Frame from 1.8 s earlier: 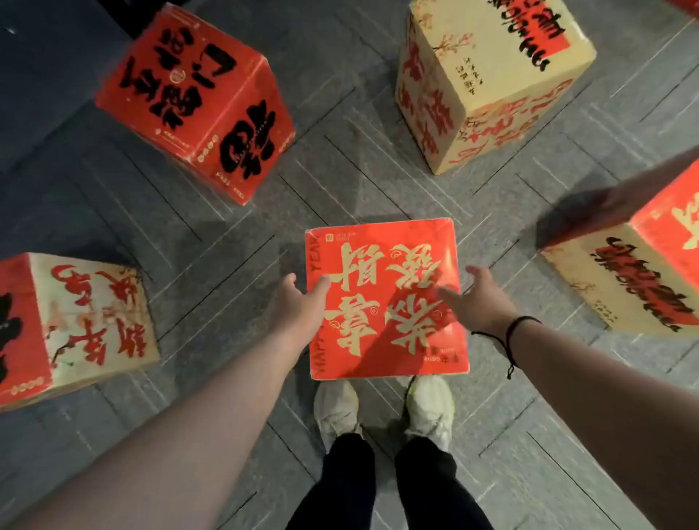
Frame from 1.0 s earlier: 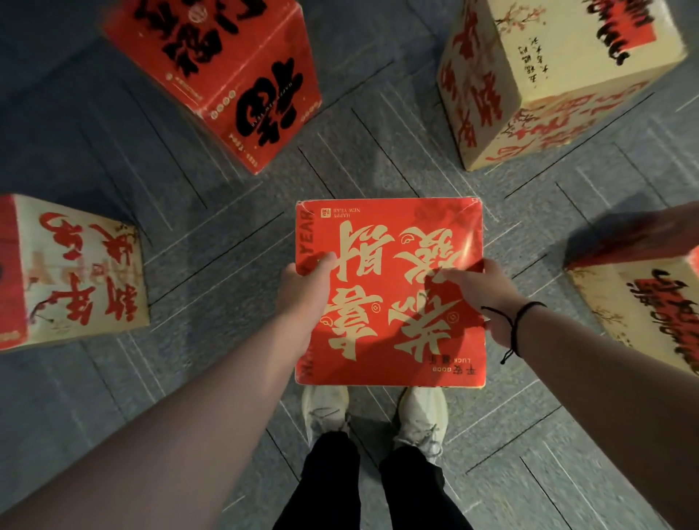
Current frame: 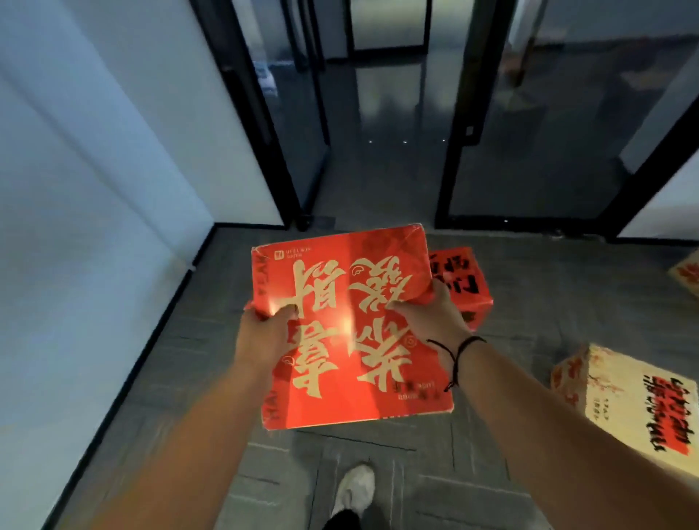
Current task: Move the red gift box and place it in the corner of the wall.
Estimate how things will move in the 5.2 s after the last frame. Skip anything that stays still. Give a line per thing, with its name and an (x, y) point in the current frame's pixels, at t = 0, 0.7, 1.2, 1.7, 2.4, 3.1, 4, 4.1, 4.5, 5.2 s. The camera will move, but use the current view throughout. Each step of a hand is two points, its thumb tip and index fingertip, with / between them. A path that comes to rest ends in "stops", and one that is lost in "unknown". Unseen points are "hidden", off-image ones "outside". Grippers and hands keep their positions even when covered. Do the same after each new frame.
red gift box with gold characters: (349, 326) outside hidden hidden hidden outside outside outside outside outside
left hand: (290, 310)/(291, 314) outside unknown
right hand: (385, 299)/(407, 285) outside/(13, 488) unknown

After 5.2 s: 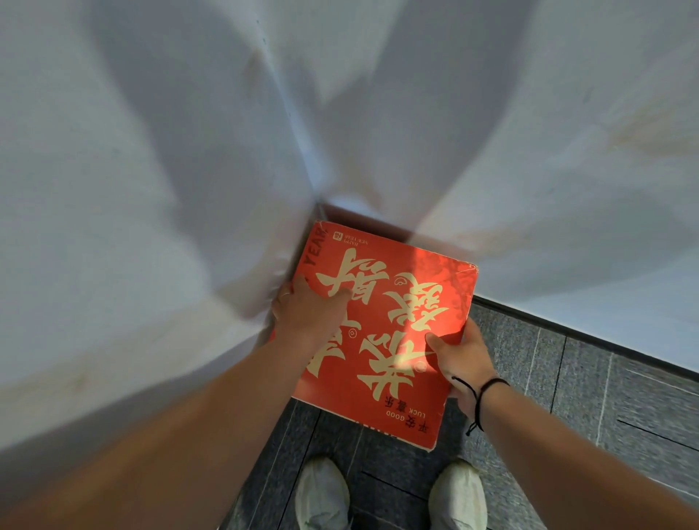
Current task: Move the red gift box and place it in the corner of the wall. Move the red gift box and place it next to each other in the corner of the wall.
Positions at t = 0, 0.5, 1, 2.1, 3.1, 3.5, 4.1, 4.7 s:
red gift box with gold characters: (377, 331) (372, 328) (300, 219) stops
left hand: (351, 282)/(311, 273) (353, 293)/(336, 279) (433, 284)/(431, 274) unknown
right hand: (427, 334)/(441, 320) (420, 334)/(443, 318) (454, 313)/(470, 285) unknown

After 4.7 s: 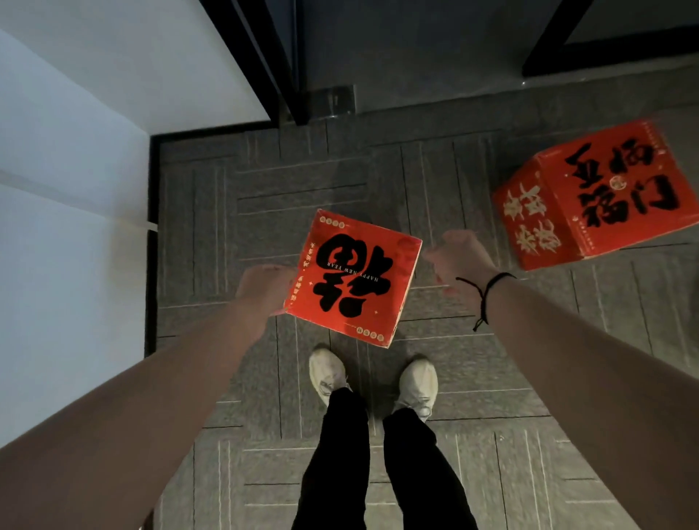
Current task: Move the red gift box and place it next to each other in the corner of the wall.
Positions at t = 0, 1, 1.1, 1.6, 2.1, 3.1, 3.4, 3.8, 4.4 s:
red and cream gift box with one large black character: (354, 278) (348, 279) (335, 272) (191, 172) outside outside outside outside outside
left hand: (291, 278)/(293, 283) (301, 253)/(296, 272) (283, 248)/(281, 270) outside/(34, 173) unknown
right hand: (422, 255)/(431, 247) (371, 256)/(371, 259) (356, 241)/(356, 241) (134, 79)/(155, 78) unknown

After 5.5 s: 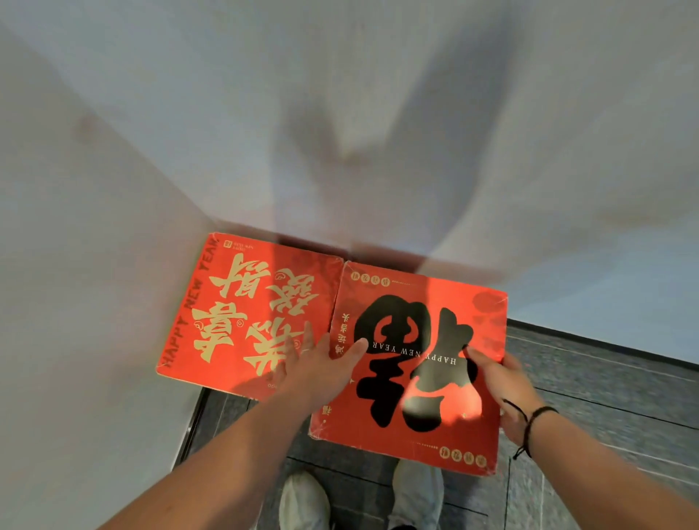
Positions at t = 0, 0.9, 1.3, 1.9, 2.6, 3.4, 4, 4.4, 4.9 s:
red and cream gift box with one large black character: (413, 365) (405, 362) (407, 357) (407, 355) (403, 358) (398, 364) (398, 364) hidden hidden
left hand: (364, 336)/(331, 330) (357, 363)/(321, 324) (356, 358)/(329, 318) (336, 372)/(327, 325) (311, 378)/(329, 332) (369, 338)/(361, 313) unknown
right hand: (464, 351)/(465, 348) (451, 347)/(460, 352) (455, 337)/(460, 344) (450, 353)/(464, 348) (449, 357)/(462, 353) (447, 339)/(460, 330) unknown

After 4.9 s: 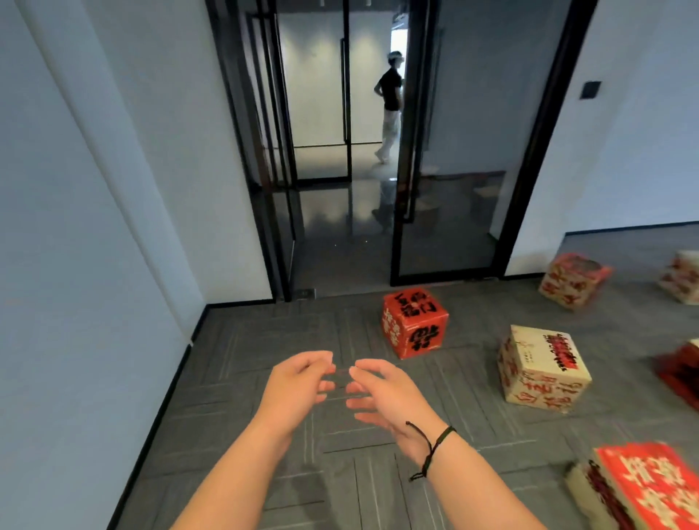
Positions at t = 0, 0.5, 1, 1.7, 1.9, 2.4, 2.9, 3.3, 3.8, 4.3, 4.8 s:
red gift box with four black characters: (414, 321) (414, 321) (414, 321) (414, 321) (414, 321) (414, 321) (415, 323) (415, 320) (394, 270) (344, 212) (313, 233)
left hand: (328, 357)/(336, 356) (386, 306)/(389, 307) (394, 239)/(396, 240) (411, 224)/(413, 223) (411, 231)/(413, 230) (404, 264)/(404, 265) (399, 289)/(388, 293) (398, 288)/(392, 291) (377, 236)/(370, 241) (331, 178)/(322, 187) (322, 208)/(312, 215)
right hand: (350, 368)/(352, 366) (467, 320)/(464, 324) (454, 246)/(453, 251) (456, 228)/(456, 230) (454, 236)/(456, 241) (446, 279)/(450, 285) (441, 303)/(449, 309) (435, 300)/(437, 307) (420, 252)/(421, 256) (377, 192)/(379, 195) (352, 196)/(351, 199)

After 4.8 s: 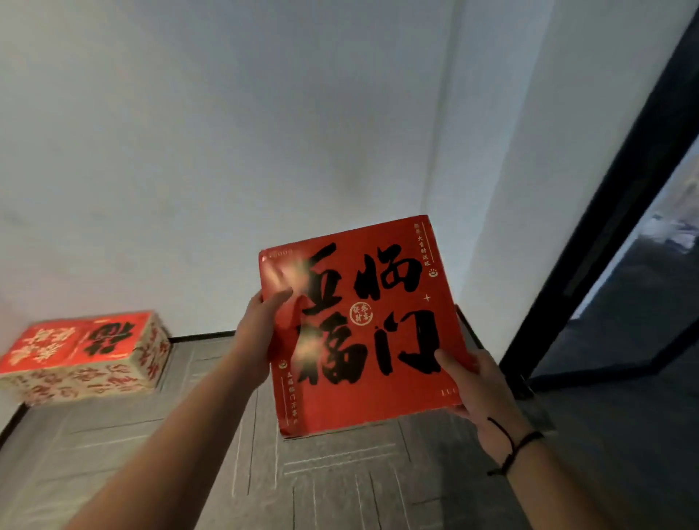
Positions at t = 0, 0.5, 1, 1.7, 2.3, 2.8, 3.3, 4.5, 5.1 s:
red gift box with four black characters: (366, 326) (160, 316) (135, 300) (150, 277) (167, 313) (183, 339) (182, 347) stops
left hand: (291, 294)/(296, 289) (36, 289)/(51, 288) (42, 276)/(43, 276) (81, 252)/(74, 259) (108, 302)/(104, 302) (132, 331)/(129, 329) (133, 339)/(124, 338) (136, 339)/(126, 341) (133, 342)/(125, 344)
right hand: (434, 352)/(444, 357) (176, 317)/(198, 329) (146, 275)/(159, 281) (151, 249)/(161, 262) (163, 289)/(171, 292) (183, 323)/(188, 324) (181, 332)/(187, 332) (187, 332)/(196, 337) (186, 331)/(198, 339)

